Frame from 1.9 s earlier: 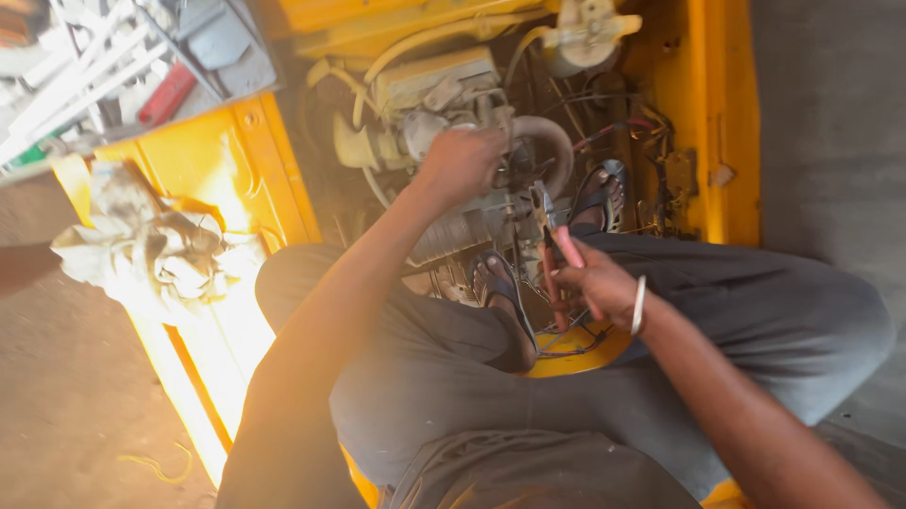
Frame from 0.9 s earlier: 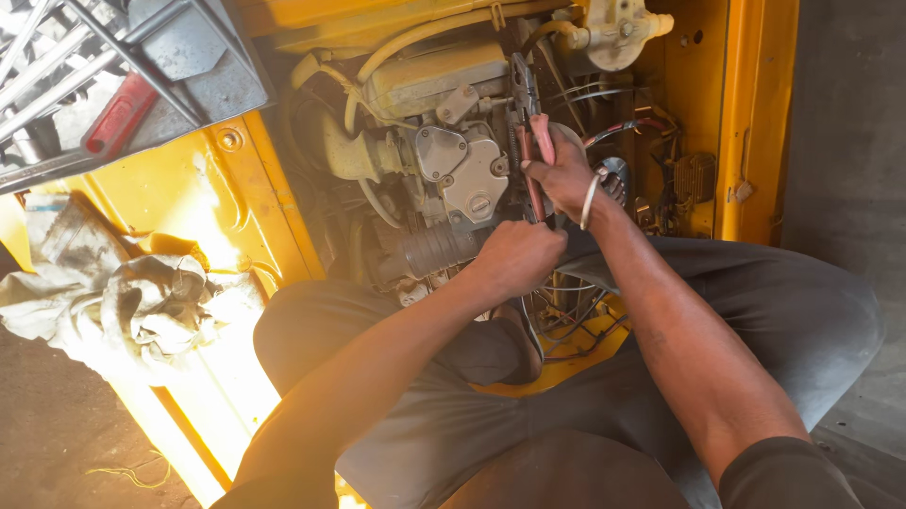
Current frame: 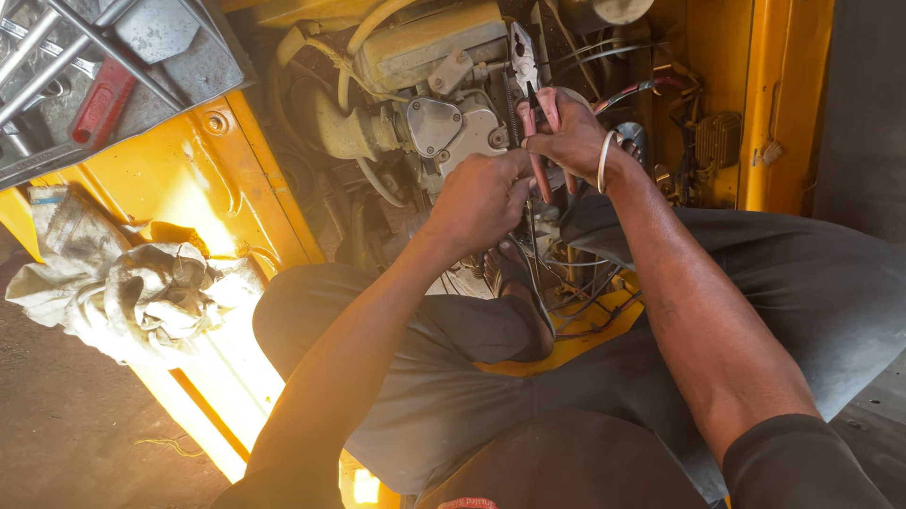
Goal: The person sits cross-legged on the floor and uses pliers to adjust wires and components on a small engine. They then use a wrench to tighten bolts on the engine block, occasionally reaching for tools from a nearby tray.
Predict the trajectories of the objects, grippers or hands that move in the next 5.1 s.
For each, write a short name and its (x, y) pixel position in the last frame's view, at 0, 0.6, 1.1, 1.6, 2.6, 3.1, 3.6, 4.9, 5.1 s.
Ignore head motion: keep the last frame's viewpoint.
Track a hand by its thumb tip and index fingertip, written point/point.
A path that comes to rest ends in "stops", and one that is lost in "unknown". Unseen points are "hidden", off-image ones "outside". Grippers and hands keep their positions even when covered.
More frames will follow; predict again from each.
pink-handled pliers: (535, 107) (546, 116) (565, 137) (609, 133) (614, 180) (577, 220) (576, 216) (597, 176) (623, 145)
left hand: (526, 183)/(528, 177) (480, 119)/(471, 112) (511, 153)/(521, 116) (516, 141)/(522, 132) (493, 155)/(517, 152) (486, 156)/(509, 147) (494, 155)/(514, 146) (505, 151)/(523, 143) (510, 153)/(527, 150)
right hand: (525, 143)/(525, 113) (530, 150)/(537, 119) (532, 153)/(541, 132) (583, 172)/(587, 131) (633, 208)/(629, 197) (593, 240)/(575, 207) (589, 232)/(560, 217) (619, 204)/(608, 152) (636, 184)/(626, 128)

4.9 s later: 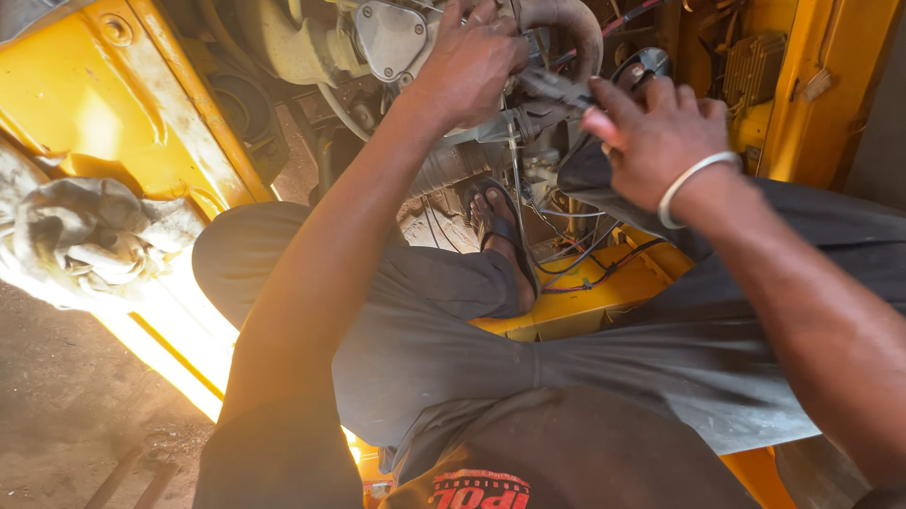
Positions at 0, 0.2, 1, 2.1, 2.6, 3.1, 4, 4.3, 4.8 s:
pink-handled pliers: (587, 113) (620, 75) (593, 112) (561, 141) (579, 129) outside hidden hidden hidden
thin metal control cable: (512, 153) (512, 153) (512, 153) (512, 153) (512, 153) (512, 153) (512, 153) (508, 79) (507, 125)
left hand: (489, 79)/(510, 71) (494, 81)/(514, 79) (498, 87)/(509, 75) (488, 63)/(526, 24) (507, 23)/(526, 14) outside outside outside (521, 127)/(531, 139)
right hand: (609, 147)/(603, 84) (630, 123)/(627, 54) (607, 145)/(599, 97) (558, 155)/(556, 131) (579, 149)/(573, 118) outside unknown

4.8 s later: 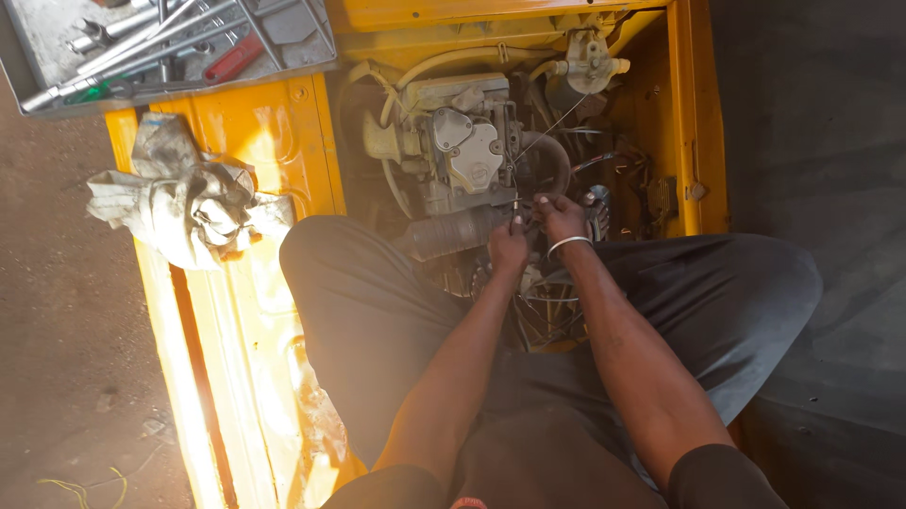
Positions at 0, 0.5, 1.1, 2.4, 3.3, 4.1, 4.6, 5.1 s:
thin metal control cable: (515, 198) (512, 218) (512, 240) (512, 262) (507, 222) (504, 228) (549, 227) (531, 242)
left hand: (523, 205)/(528, 220) (514, 236)/(517, 249) (516, 257)/(513, 268) (514, 300)/(498, 282) (519, 184)/(495, 192) (523, 183)/(500, 191) (520, 178)/(500, 182) (178, 164)/(186, 161)
right hand: (531, 176)/(524, 176) (502, 152)/(510, 151) (500, 173)/(511, 180) (506, 219)/(502, 219) (514, 230)/(505, 220) (510, 261)/(508, 261) (543, 235)/(538, 237) (535, 227)/(533, 232)

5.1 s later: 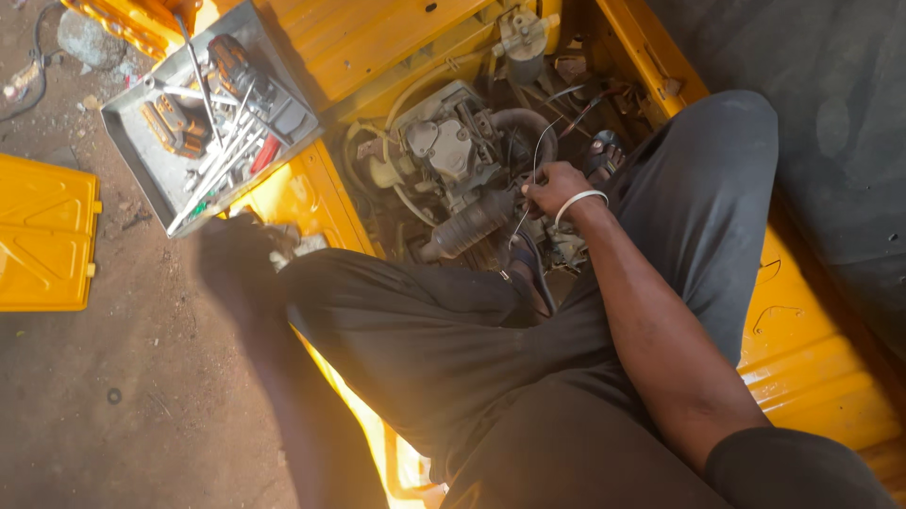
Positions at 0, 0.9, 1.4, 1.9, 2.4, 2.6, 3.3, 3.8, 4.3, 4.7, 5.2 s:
thin metal control cable: (528, 202) (432, 324) (419, 266) (404, 198) (421, 181) (420, 183) (409, 194) (365, 188) (412, 201) (440, 193) (458, 232)
left hand: (230, 224)/(235, 222) (522, 82)/(519, 91) (368, 225)/(375, 227) (399, 188)/(407, 198) (395, 203)/(413, 219) (395, 203)/(412, 215) (393, 201)/(406, 197) (371, 212)/(377, 208) (413, 239)/(405, 227) (466, 249)/(480, 235) (470, 238)/(478, 227)
right hand: (526, 188)/(532, 195) (423, 315)/(432, 315) (512, 220)/(509, 212) (411, 199)/(411, 191) (435, 172)/(436, 169) (430, 179)/(429, 174) (418, 186)/(415, 183) (358, 166)/(363, 163) (385, 110)/(389, 109) (417, 72)/(426, 72) (459, 215)/(459, 220)

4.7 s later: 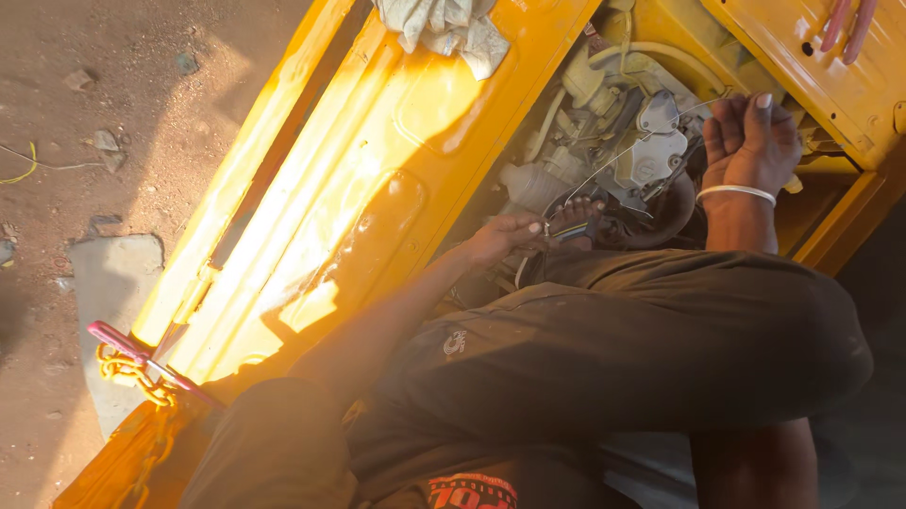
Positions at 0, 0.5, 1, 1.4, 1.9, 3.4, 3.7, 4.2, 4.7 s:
thin metal control cable: (602, 170) (552, 202) (557, 208) (557, 210) (541, 227) hidden hidden hidden hidden
left hand: (547, 226)/(563, 228) (555, 219)/(568, 220) (557, 231)/(561, 234) (555, 239)/(555, 240) (546, 222)/(547, 224) (451, 160)/(435, 127) (487, 147)/(474, 83) outside outside
right hand: (764, 91)/(758, 99) (578, 198)/(563, 195) (562, 219)/(553, 217) (549, 224)/(552, 222) (584, 210)/(557, 216) (614, 260)/(619, 250) (663, 276)/(675, 262) (626, 208)/(629, 193) outside

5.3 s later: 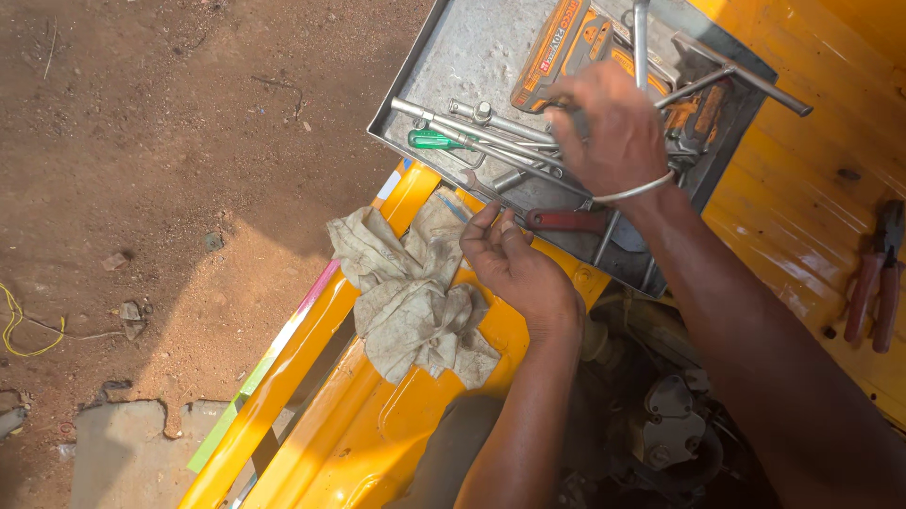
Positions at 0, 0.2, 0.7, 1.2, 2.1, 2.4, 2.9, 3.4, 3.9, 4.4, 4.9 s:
small steel wrench: hidden hidden (492, 155) (744, 427) (691, 438) (697, 436) (714, 420) hidden hidden hidden hidden
long steel socket: (480, 131) (480, 131) (480, 131) (480, 131) (480, 131) (480, 131) (480, 131) (480, 131) (480, 131) (480, 131) (569, 84)
long T-handle socket wrench: (481, 137) (481, 137) (479, 98) hidden hidden hidden hidden (477, 158) stops
left hand: (506, 229)/(490, 208) (498, 229)/(483, 210) (468, 216)/(452, 202) unknown
right hand: (558, 127)/(563, 94) (488, 179)/(479, 170) (498, 160)/(508, 147) (799, 420)/(776, 412) (677, 445)/(686, 436) (683, 439)/(695, 434) (693, 437)/(705, 427) (592, 189)/(601, 155) (529, 124)/(535, 119) (506, 146)/(516, 123) (586, 134)/(608, 120)

